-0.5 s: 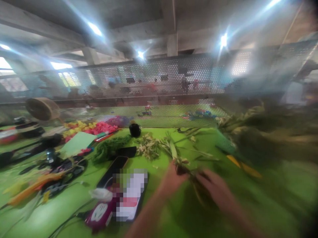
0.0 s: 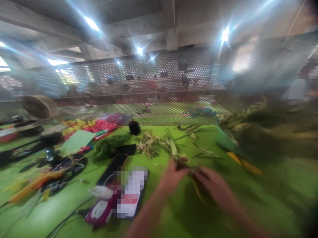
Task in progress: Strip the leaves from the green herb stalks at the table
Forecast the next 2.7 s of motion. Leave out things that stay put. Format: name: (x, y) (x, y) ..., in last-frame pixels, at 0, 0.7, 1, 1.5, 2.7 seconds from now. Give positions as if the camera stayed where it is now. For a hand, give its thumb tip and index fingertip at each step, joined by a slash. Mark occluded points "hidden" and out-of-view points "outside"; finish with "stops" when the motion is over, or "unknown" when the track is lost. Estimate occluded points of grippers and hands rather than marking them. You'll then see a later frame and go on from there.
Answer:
right hand: (196, 172)/(194, 178) (197, 179)/(194, 179) (197, 178)/(194, 177) (194, 180)/(193, 184) (197, 175)/(195, 176)

